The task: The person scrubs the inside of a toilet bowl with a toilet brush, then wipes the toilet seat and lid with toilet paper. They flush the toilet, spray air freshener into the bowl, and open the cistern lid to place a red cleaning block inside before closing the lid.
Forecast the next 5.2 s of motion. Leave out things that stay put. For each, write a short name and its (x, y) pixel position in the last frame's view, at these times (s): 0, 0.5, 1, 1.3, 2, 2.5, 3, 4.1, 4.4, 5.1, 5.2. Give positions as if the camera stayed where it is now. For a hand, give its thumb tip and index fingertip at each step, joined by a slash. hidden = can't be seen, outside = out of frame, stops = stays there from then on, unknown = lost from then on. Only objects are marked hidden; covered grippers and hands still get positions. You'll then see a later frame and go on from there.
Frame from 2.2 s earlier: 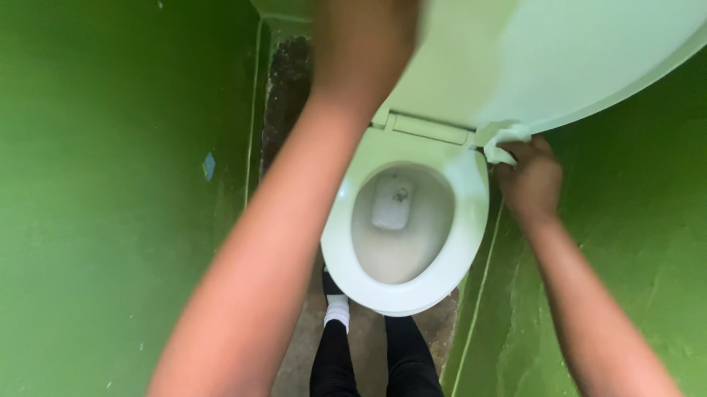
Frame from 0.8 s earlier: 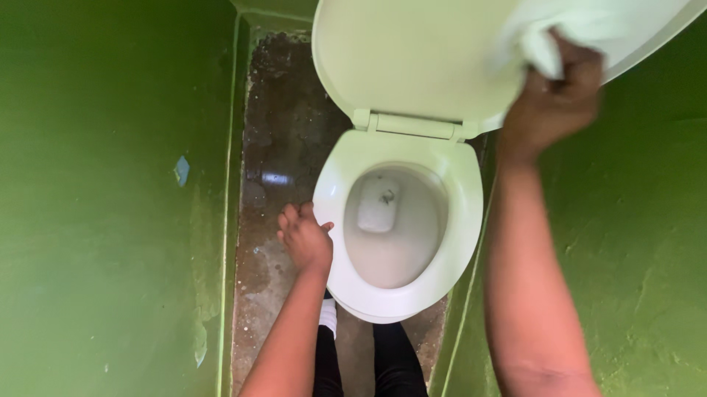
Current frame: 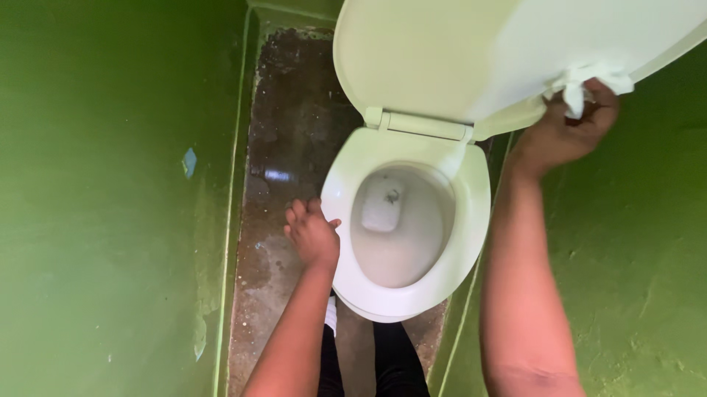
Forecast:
white toilet paper wad: (583, 84) (502, 71) (429, 27) (372, 100) (443, 104) (406, 197) (398, 216) (419, 227) (430, 219) (439, 218) (449, 205)
left hand: (333, 223)/(319, 205) (334, 220)/(318, 203) (334, 220)/(320, 203) (338, 218)/(323, 202) (337, 217)/(320, 200) (379, 209)/(389, 194) (369, 209)/(384, 207) (403, 244)/(391, 224) (421, 248)/(414, 232) (432, 223)/(426, 219) (437, 212)/(430, 201)
right hand: (557, 98)/(585, 81) (488, 97)/(518, 80) (439, 44)/(442, 25) (376, 120)/(365, 107) (453, 120)/(447, 108) (434, 189)/(414, 173) (434, 233)/(409, 215) (435, 238)/(437, 229) (439, 242)/(444, 233) (442, 227)/(434, 221) (454, 211)/(447, 209)

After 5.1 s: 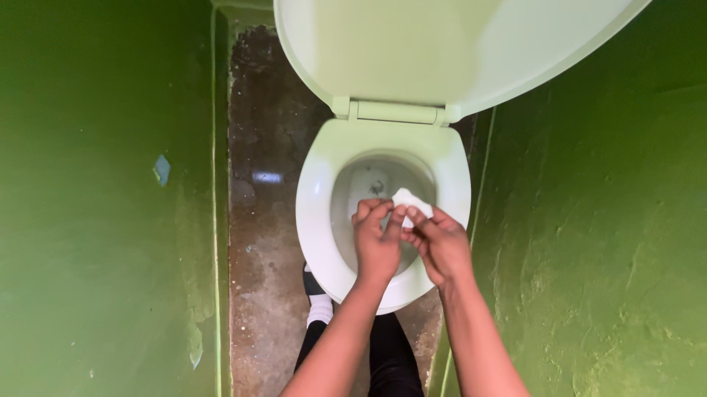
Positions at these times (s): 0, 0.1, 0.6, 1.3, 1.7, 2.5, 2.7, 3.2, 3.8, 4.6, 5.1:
white toilet paper wad: (411, 204) (421, 190) (462, 109) (485, 126) (435, 114) outside outside (530, 67) outside (344, 121) (461, 160)
left hand: (403, 209)/(398, 206) (409, 198)/(401, 187) (330, 198)/(318, 160) (320, 205)/(319, 158) (320, 206)/(317, 157) (316, 201)/(313, 158) (316, 201)/(314, 157) (319, 202)/(316, 156) (319, 207)/(315, 155) (323, 206)/(320, 157) (277, 272)/(272, 243)
right hand: (416, 213)/(407, 208) (428, 196)/(422, 194) (458, 116)/(467, 115) (472, 122)/(475, 142) (448, 113)/(449, 118) outside outside (534, 58)/(537, 68) (318, 7)/(312, 2) (347, 130)/(344, 118) (452, 172)/(454, 157)

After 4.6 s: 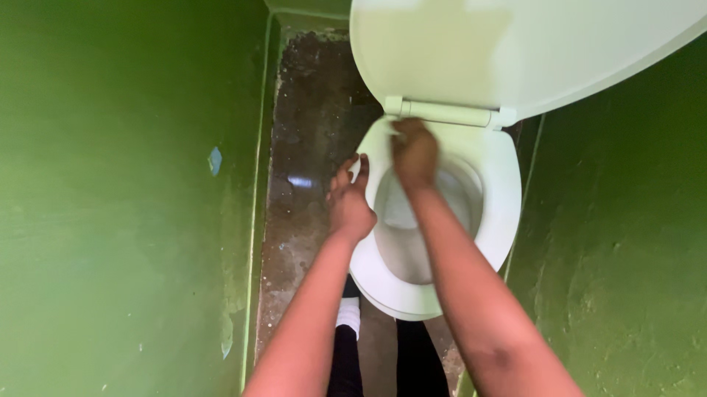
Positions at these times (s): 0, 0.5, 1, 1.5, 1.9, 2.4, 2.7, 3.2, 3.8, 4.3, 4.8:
white toilet paper wad: (391, 128) (503, 173) (487, 254) (374, 245) (346, 277) (507, 288) (649, 276) (506, 274) (349, 228) (478, 117) (447, 108)
white toilet lid: (497, 50) (497, 50) (497, 50) (497, 50) (497, 50) (564, 35) (452, 229) (417, 215) stops
left hand: (361, 209)/(362, 161) (311, 272)/(308, 243) (333, 262)/(335, 245) (328, 272)/(323, 247) (307, 228)/(289, 196) outside (402, 318)/(395, 302) (363, 310)/(362, 298) (346, 307)/(344, 287) (353, 299)/(336, 274) (347, 291)/(327, 272)
right hand: (393, 136)/(391, 125) (493, 184)/(496, 169) (493, 260)/(484, 246) (381, 252)/(385, 249) (360, 271)/(354, 270) (512, 297)/(514, 282) (652, 280)/(660, 267) (506, 276)/(512, 268) (355, 236)/(354, 231) (461, 114)/(465, 108) (451, 116)/(449, 110)

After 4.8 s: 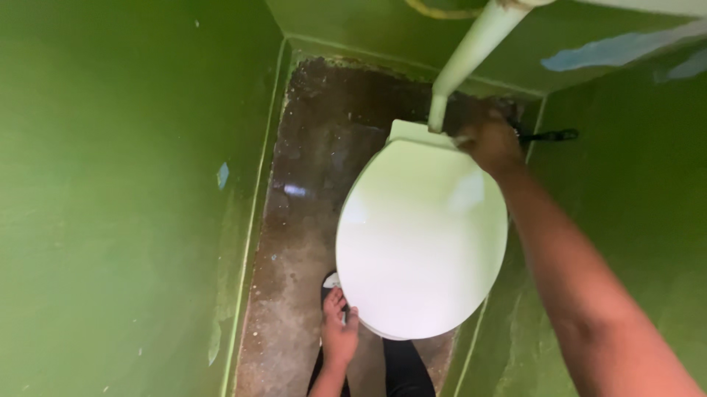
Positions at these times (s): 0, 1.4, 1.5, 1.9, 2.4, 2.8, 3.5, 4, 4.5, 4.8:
white toilet lid: (421, 238) (555, 255) (507, 287) (450, 276) (568, 151) outside hidden hidden hidden hidden
left hand: (354, 308)/(335, 288) (404, 250)/(398, 245) (378, 300)/(374, 296) (353, 330)/(346, 314) (388, 171)/(394, 151) (499, 36)/outside unknown
right hand: (465, 147)/(464, 142) (516, 313)/(508, 294) (549, 335)/(537, 316) (552, 340)/(545, 332) outside outside unknown

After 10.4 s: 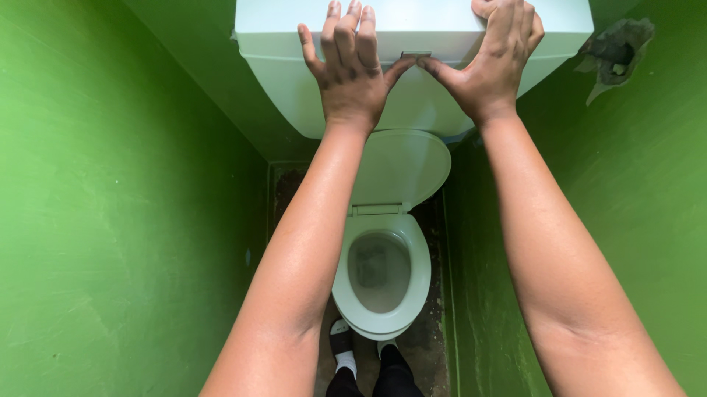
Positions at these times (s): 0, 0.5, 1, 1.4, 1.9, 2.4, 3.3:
chrome flush button: (415, 57) (417, 57) (419, 59) (421, 58) (413, 80) (420, 98) hidden
left hand: (418, 58)/(367, 10) (419, 61)/(370, 12) (420, 62)/(370, 13) (422, 63)/(374, 14) (409, 85)/(362, 34) (403, 88)/(349, 38) (518, 23)/outside
right hand: (426, 62)/(477, 17) (424, 64)/(478, 18) (424, 64)/(479, 21) (428, 66)/(482, 22) (420, 82)/(480, 22) (464, 48)/(505, 2) outside

